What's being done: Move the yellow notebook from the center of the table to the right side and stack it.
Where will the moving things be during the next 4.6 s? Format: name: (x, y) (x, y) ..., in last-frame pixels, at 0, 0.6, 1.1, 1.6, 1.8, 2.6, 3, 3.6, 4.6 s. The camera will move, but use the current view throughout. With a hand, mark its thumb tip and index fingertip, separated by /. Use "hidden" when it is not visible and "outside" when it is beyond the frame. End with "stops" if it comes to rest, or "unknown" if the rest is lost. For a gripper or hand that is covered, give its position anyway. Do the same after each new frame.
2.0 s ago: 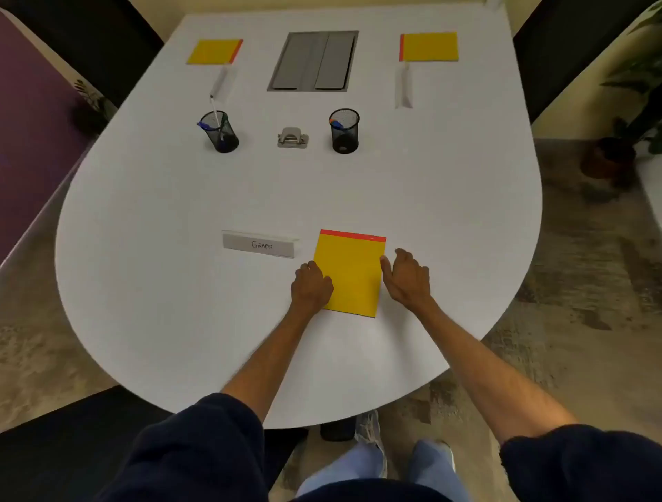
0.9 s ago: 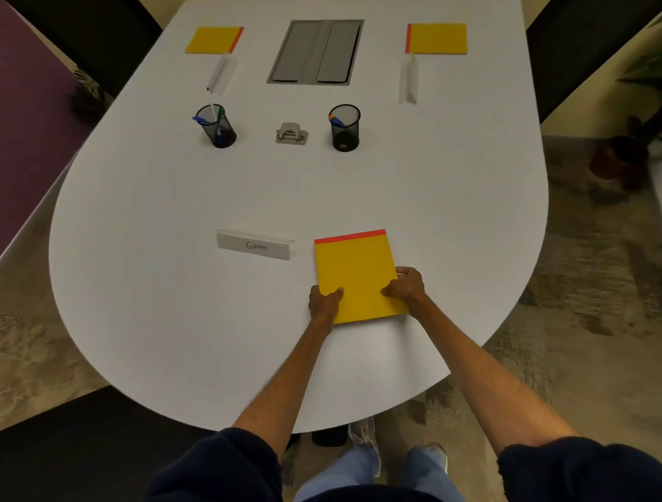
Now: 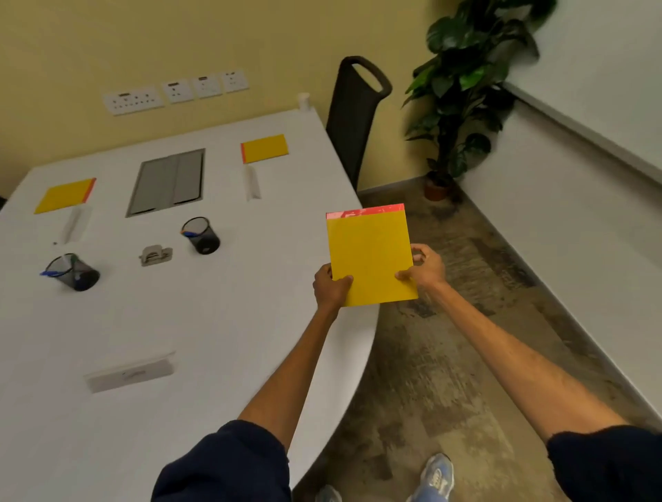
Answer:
yellow notepad with red binding: (371, 255) (475, 191) (476, 137) (454, 74) (437, 61) (362, 18) (299, 29) (256, 78) (247, 128)
left hand: (351, 278)/(338, 269) (456, 209)/(444, 203) (460, 149)/(445, 145) (440, 86)/(426, 82) (427, 73)/(414, 70) (362, 25)/(349, 25) (305, 36)/(294, 38) (267, 75)/(257, 81) (264, 132)/(249, 137)
right hand: (396, 276)/(408, 253) (501, 211)/(513, 190) (495, 152)/(504, 139) (472, 85)/(477, 71) (454, 72)/(457, 58) (381, 22)/(376, 9) (322, 27)/(315, 19) (271, 72)/(259, 66) (259, 121)/(247, 117)

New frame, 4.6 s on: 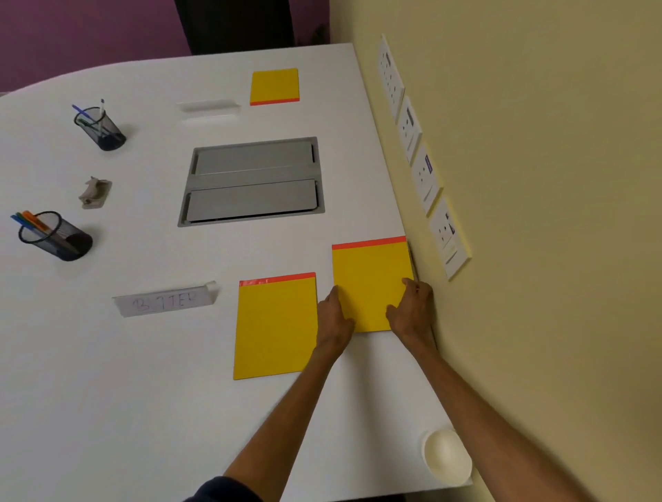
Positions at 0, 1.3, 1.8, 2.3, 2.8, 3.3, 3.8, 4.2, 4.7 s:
yellow notepad with red binding: (374, 284) (384, 282) (400, 275) (400, 275) (400, 275) (400, 275) (400, 275) (400, 275) hidden
yellow notepad with red binding: (276, 325) (276, 325) (276, 325) (279, 323) (281, 329) (302, 308) (353, 287) (369, 288) (381, 285)
left hand: (347, 324)/(332, 291) (344, 329)/(341, 308) (255, 351)/(255, 333) (256, 375)/(234, 346) (243, 362)/(237, 365) (270, 350)/(255, 327) (330, 320)/(316, 303) (335, 323)/(332, 307) (363, 326)/(345, 292)
right hand: (389, 310)/(405, 282) (378, 318)/(391, 293) (314, 324)/(323, 299) (296, 349)/(320, 323) (299, 347)/(312, 339) (318, 327)/(342, 308) (358, 309)/(392, 281) (382, 316)/(392, 285) (393, 312)/(395, 285)

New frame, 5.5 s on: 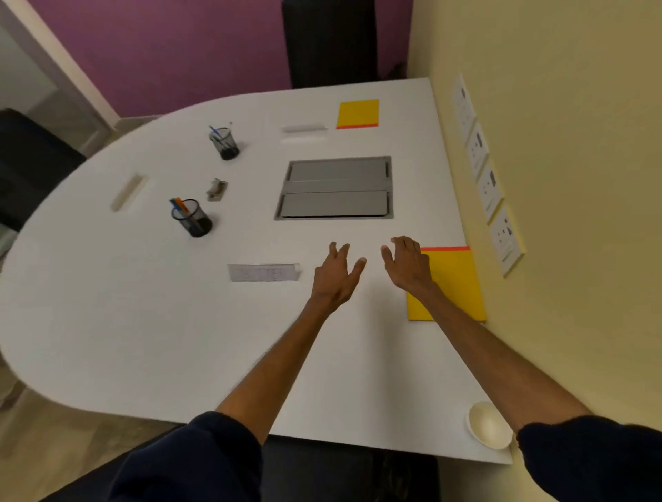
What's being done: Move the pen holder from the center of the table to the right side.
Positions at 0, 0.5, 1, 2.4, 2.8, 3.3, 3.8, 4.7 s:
left hand: (363, 257)/(345, 246) (195, 269)/(178, 256) outside outside (47, 270)/(54, 259) (113, 236)/(120, 227) (142, 219)/(147, 208) (159, 209)/(174, 210)
right hand: (386, 248)/(394, 242) (239, 232)/(256, 222) (63, 321)/(96, 296) outside/(18, 263) (106, 246)/(130, 236) (159, 238)/(182, 228) (167, 225)/(192, 210) (169, 223)/(196, 205)

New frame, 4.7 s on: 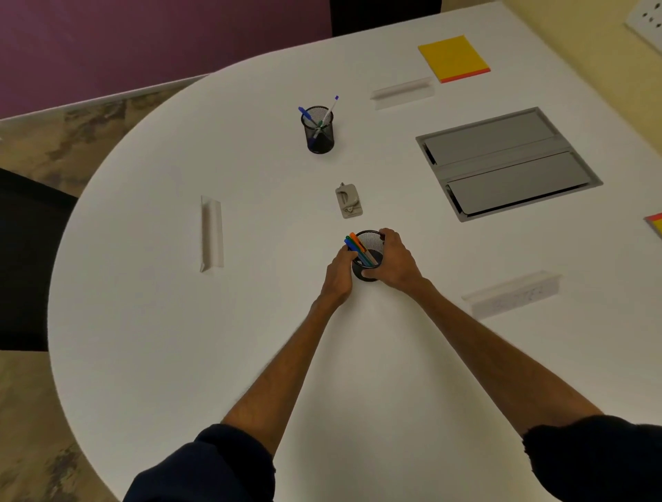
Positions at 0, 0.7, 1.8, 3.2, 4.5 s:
black mesh pen holder with colored pens: (367, 256) (399, 256) (598, 305) outside outside
left hand: (348, 254)/(358, 249) (377, 261)/(380, 241) (588, 345)/(585, 279) outside outside
right hand: (360, 271)/(381, 233) (391, 277)/(421, 229) (602, 336)/(652, 279) outside outside

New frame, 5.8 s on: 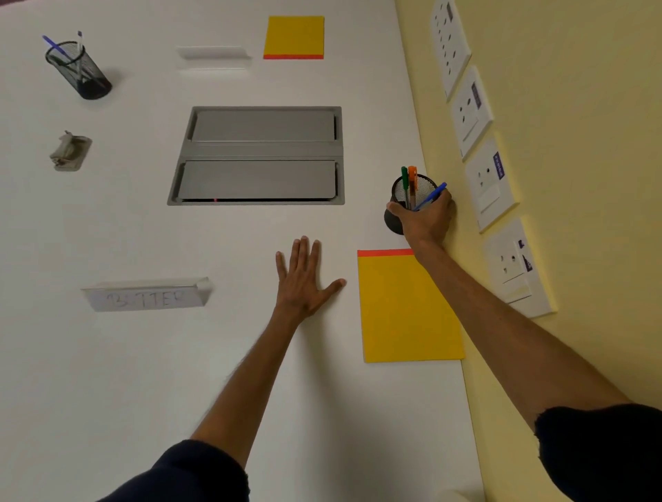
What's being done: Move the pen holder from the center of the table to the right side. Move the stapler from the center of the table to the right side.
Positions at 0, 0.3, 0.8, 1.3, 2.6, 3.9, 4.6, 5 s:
left hand: (342, 278)/(313, 240) (341, 288)/(311, 248) (310, 277)/(277, 243) (67, 374)/(19, 295) unknown
right hand: (390, 202)/(439, 191) (390, 204)/(443, 199) (355, 223)/(397, 205) (199, 292)/(254, 233) unknown

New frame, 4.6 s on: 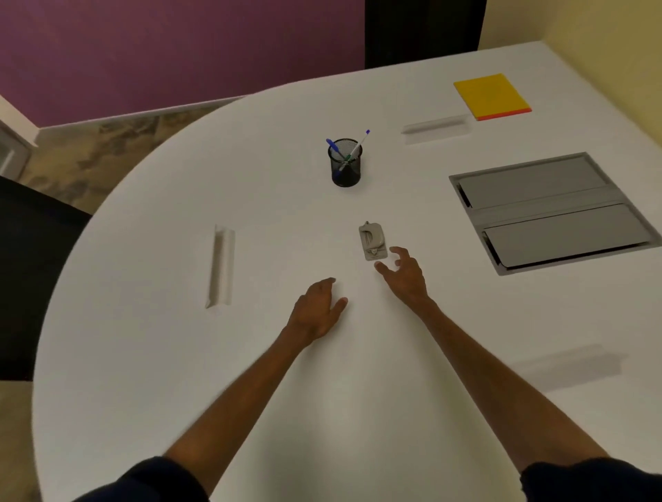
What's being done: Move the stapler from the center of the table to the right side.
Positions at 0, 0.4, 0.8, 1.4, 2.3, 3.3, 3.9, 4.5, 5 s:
gray metal stapler / hole punch: (372, 240) (371, 235) (368, 252) (439, 315) hidden outside outside outside outside
left hand: (344, 297)/(330, 278) (341, 280)/(338, 258) (324, 284)/(332, 257) (407, 324)/(425, 288) outside outside outside outside outside
right hand: (375, 265)/(390, 253) (362, 239)/(386, 237) (372, 262)/(376, 259) (442, 333)/(436, 306) unknown

